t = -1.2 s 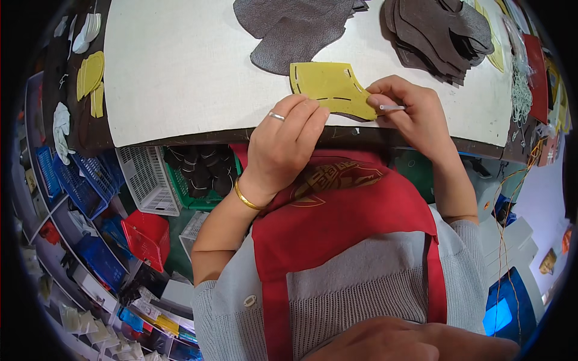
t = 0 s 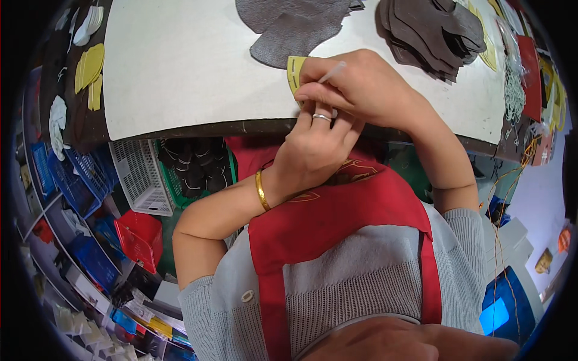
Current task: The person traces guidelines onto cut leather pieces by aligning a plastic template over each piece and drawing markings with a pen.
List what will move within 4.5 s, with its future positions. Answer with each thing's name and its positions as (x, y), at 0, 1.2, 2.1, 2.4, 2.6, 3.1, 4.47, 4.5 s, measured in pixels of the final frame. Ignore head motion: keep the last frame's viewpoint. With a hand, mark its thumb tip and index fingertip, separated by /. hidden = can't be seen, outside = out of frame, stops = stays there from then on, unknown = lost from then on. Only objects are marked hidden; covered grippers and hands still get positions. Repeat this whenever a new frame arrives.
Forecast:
yellow plastic template: (297, 74) (325, 83) (320, 79) (426, 29) (370, 44) (327, 82) (311, 79) (312, 79)
silver marking pen: (329, 75) (421, 73) (363, 85) (464, 57) (442, 79) (383, 89) (371, 65) (368, 73)
dark brown leather piece: hidden hidden hidden (425, 47) (432, 26) stops
dark brown leather piece: (291, 39) (291, 39) (291, 39) (299, 30) (339, 85) hidden hidden hidden
left hand: (347, 138)/(355, 106) (347, 131)/(356, 106) (336, 114)/(350, 99) (308, 85)/(312, 61) (316, 111)/(326, 98) (316, 118)/(326, 102) (359, 133)/(361, 103) (358, 133)/(362, 104)
right hand: (302, 91)/(315, 85) (368, 81)/(366, 78) (370, 90)/(371, 82) (448, 55)/(445, 51) (427, 65)/(422, 56) (370, 88)/(366, 79) (304, 72)/(313, 61) (312, 86)/(321, 74)

